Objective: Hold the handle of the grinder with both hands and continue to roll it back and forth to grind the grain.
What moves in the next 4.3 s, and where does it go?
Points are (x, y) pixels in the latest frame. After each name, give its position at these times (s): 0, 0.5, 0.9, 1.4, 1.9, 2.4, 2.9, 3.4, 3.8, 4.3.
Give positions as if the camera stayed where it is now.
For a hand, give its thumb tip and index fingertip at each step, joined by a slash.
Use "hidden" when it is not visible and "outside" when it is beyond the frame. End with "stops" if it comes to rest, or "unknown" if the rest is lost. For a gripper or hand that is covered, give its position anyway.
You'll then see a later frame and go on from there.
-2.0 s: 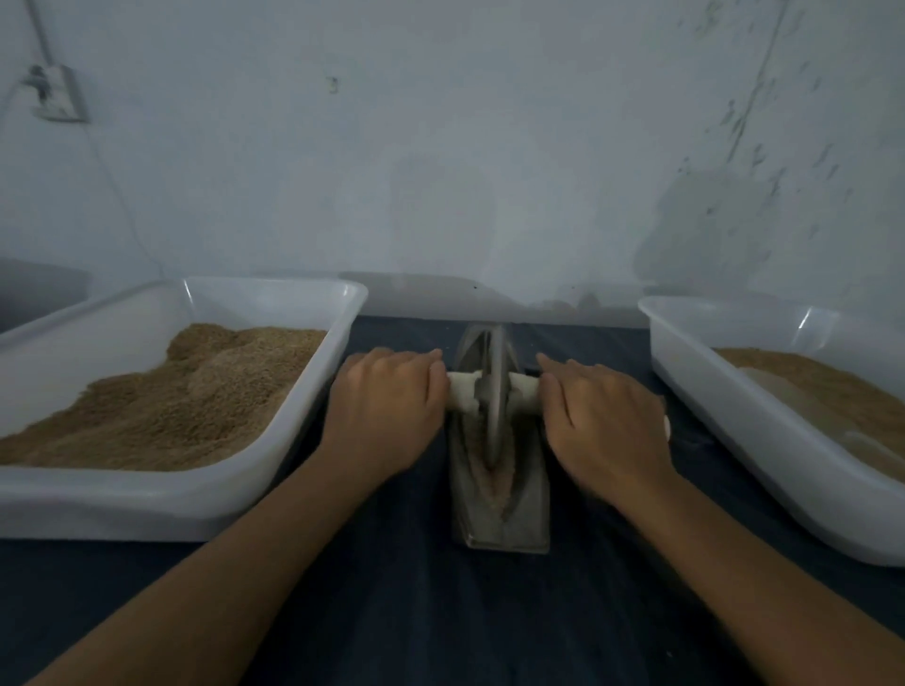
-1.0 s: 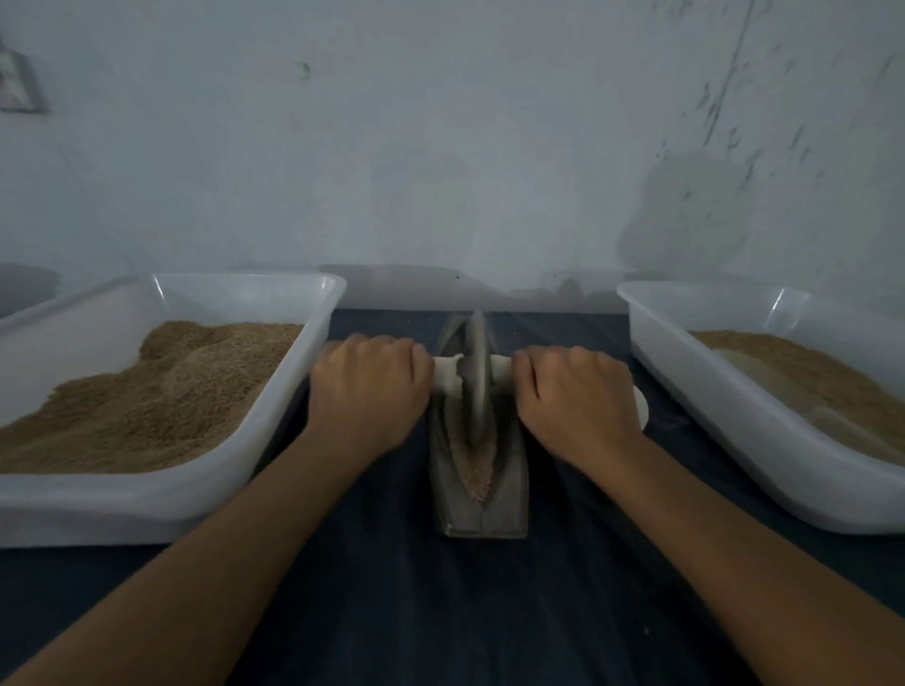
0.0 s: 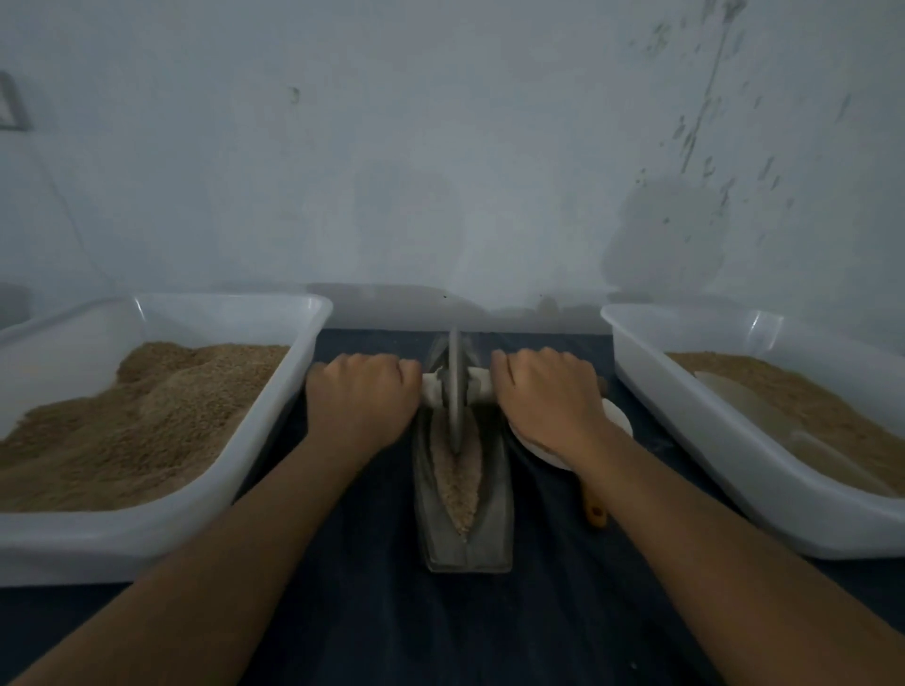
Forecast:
metal grinding wheel with white handles: (455, 388) (457, 409) (455, 395) (453, 407) (454, 388) (457, 412) (460, 382) (459, 419) (457, 393) (455, 409)
left hand: (394, 378)/(389, 391) (391, 385)/(396, 388) (394, 367)/(392, 385) (392, 378)/(390, 417) (392, 363)/(381, 391) (393, 386)/(390, 364) (402, 355)/(389, 375) (392, 401)/(386, 397) (397, 381)/(384, 390) (391, 403)/(389, 392)
right hand: (503, 349)/(524, 395) (514, 373)/(530, 424) (509, 360)/(524, 405) (516, 373)/(528, 420) (506, 356)/(523, 397) (514, 378)/(513, 413) (507, 351)/(523, 395) (518, 386)/(512, 413) (505, 359)/(521, 409) (510, 376)/(507, 403)

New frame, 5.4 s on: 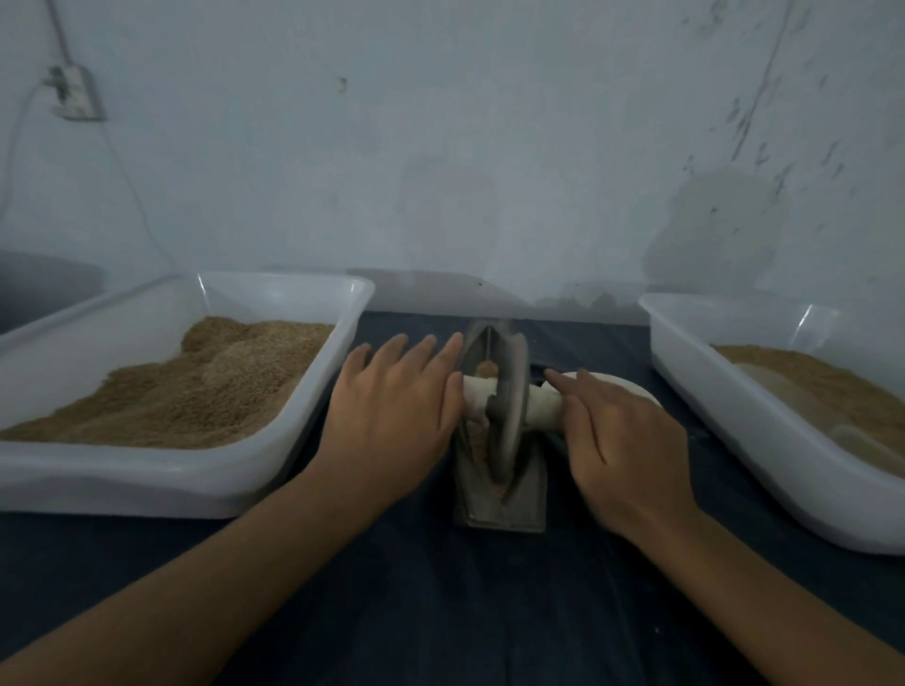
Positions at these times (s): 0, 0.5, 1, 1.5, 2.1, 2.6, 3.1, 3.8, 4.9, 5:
metal grinding wheel with white handles: (511, 405) (487, 364) (496, 404) (487, 348) (500, 400) (482, 355) (505, 398) (491, 380) (498, 401) (498, 402)
left hand: (450, 369)/(448, 331) (430, 359)/(418, 363) (430, 385)/(439, 356) (430, 339)/(424, 352) (440, 376)/(436, 334) (426, 341)/(417, 359) (449, 367)/(445, 332) (440, 354)/(434, 344) (438, 383)/(432, 340) (436, 388)/(434, 345)
right hand: (578, 396)/(554, 376) (534, 324)/(553, 374) (562, 392)/(546, 365) (531, 312)/(548, 358) (560, 391)/(549, 362) (534, 323)/(552, 369) (564, 384)/(556, 367) (544, 358)/(539, 345) (557, 391)/(548, 356) (556, 398)/(548, 360)

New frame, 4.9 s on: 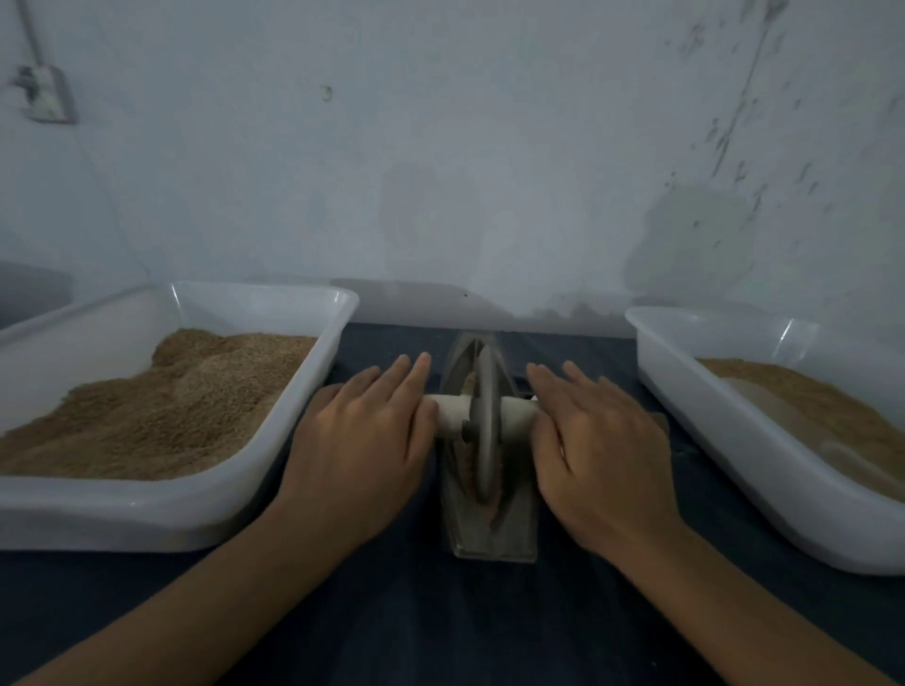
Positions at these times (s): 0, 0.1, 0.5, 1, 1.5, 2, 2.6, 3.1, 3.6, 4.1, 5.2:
metal grinding wheel with white handles: (486, 420) (487, 422) (478, 362) (489, 422) (479, 363) (489, 419) (479, 368) (475, 419) (483, 373) (490, 419) (487, 400)
left hand: (424, 402)/(418, 357) (422, 408)/(420, 361) (421, 351)/(415, 365) (421, 405)/(420, 358) (419, 355)/(413, 369) (423, 402)/(421, 358) (421, 350)/(410, 373) (414, 412)/(412, 362) (428, 350)/(415, 370) (431, 403)/(418, 359) (436, 376)/(429, 352)
right hand: (548, 411)/(538, 373) (547, 418)/(538, 377) (517, 335)/(531, 379) (535, 431)/(533, 380) (527, 341)/(532, 380) (547, 414)/(534, 381) (519, 340)/(532, 387) (536, 405)/(523, 375) (527, 348)/(539, 395) (545, 410)/(536, 381) (539, 384)/(534, 383)

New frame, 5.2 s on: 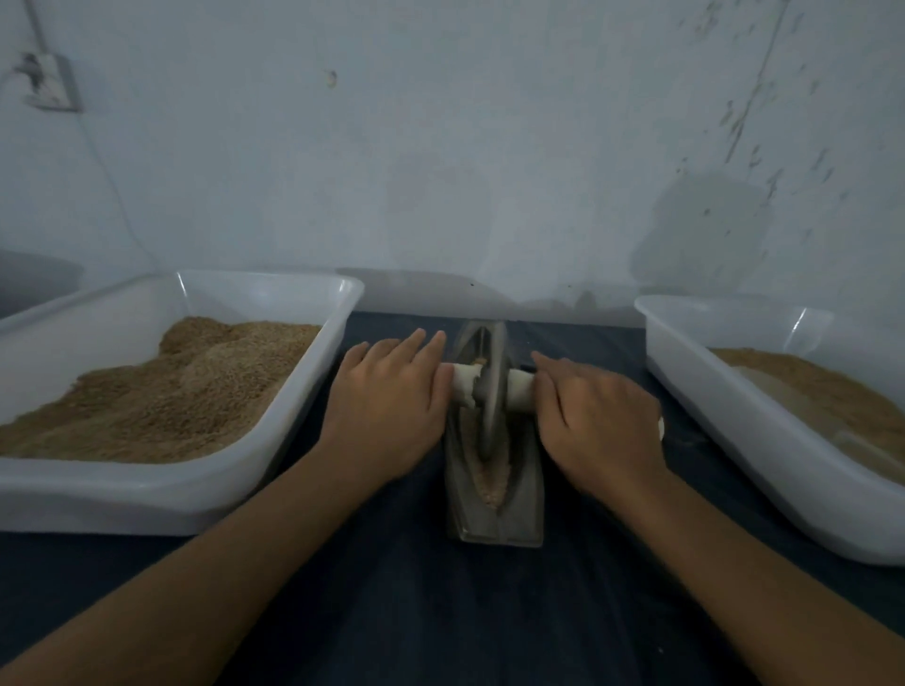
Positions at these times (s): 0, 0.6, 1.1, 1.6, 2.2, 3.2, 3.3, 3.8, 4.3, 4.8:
metal grinding wheel with white handles: (493, 388) (490, 382) (490, 384) (498, 385) (485, 350) (484, 360) (480, 355) (494, 407) (488, 352) (489, 413)
left hand: (441, 363)/(434, 339) (434, 359)/(424, 359) (430, 369)/(420, 366) (444, 358)/(430, 367) (432, 339)/(421, 346) (425, 348)/(419, 359) (423, 344)/(417, 354) (434, 383)/(434, 356) (432, 334)/(427, 348) (425, 400)/(428, 366)
right hand: (546, 371)/(540, 371) (540, 355)/(545, 394) (544, 357)/(544, 390) (549, 361)/(548, 400) (530, 324)/(541, 358) (531, 330)/(546, 374) (524, 318)/(538, 363) (553, 393)/(540, 375) (532, 320)/(543, 363) (550, 395)/(536, 366)

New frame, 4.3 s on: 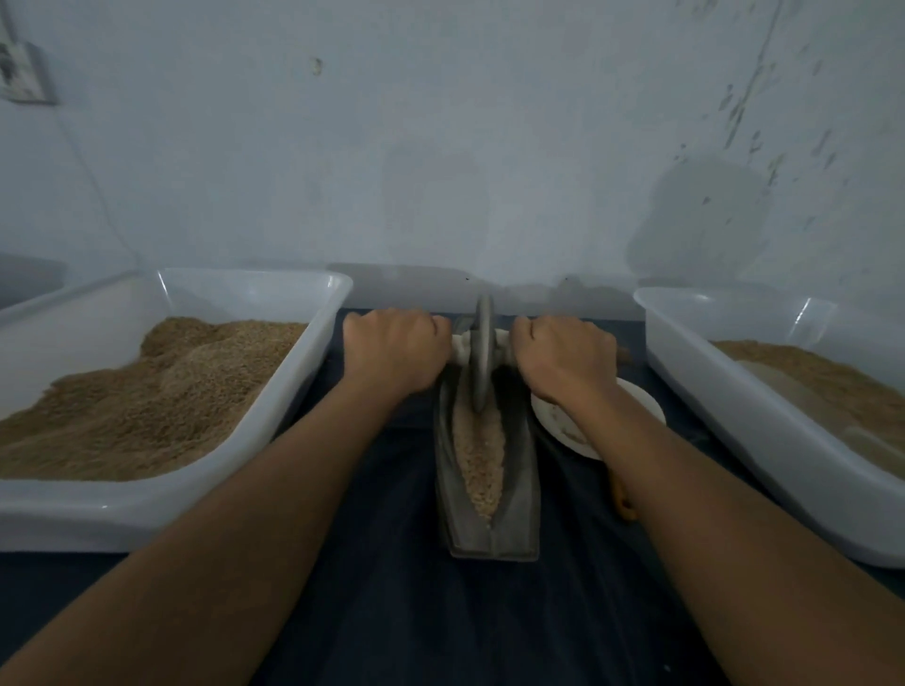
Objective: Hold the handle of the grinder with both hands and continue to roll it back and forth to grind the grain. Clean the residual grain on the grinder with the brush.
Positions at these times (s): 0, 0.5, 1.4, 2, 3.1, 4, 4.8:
metal grinding wheel with white handles: (482, 349) (482, 416) (489, 403) (475, 358) (457, 357) (417, 329) (440, 345)
orange-handled brush: (618, 484) (618, 484) (618, 484) (618, 484) (615, 445) (518, 330) (515, 361)
left hand: (423, 332)/(418, 346) (414, 404)/(418, 367) (424, 378)/(426, 363) (420, 348)/(409, 360) (413, 389)/(392, 417) (384, 369)/(400, 399) (403, 378)/(414, 409)
right hand: (527, 315)/(539, 361) (546, 396)/(531, 365) (548, 382)/(533, 365) (525, 329)/(539, 371) (661, 511)/(619, 495) (572, 274)/(575, 280) (545, 294)/(564, 335)

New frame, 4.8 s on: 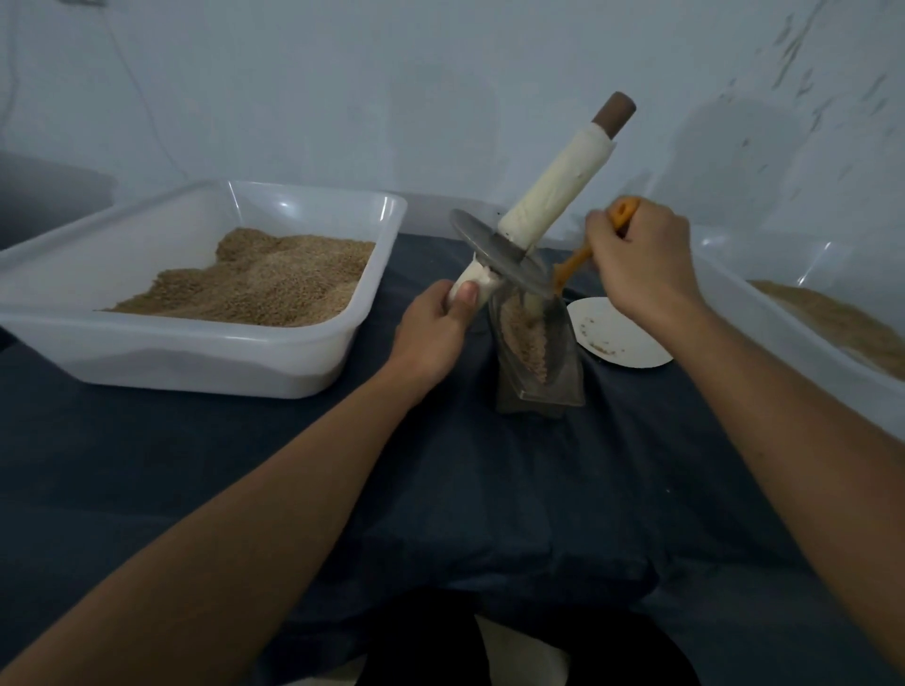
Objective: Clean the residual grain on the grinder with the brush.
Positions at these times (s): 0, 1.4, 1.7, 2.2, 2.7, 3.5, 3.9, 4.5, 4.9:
metal grinding wheel with white handles: (502, 253) (488, 246) stops
orange-handled brush: (570, 266) (581, 273) (577, 289) (581, 292) (579, 292) (577, 278) (592, 254) (645, 313) (638, 350)
left hand: (470, 278)/(474, 308) (456, 272)/(468, 301) stops
right hand: (599, 211)/(610, 249) (618, 207)/(607, 241) (597, 227)/(590, 261) (602, 224)/(598, 260) (601, 223)/(596, 262) (604, 212)/(598, 250) (628, 190)/(617, 235) (635, 333)/(627, 323) (678, 367)/(607, 341)

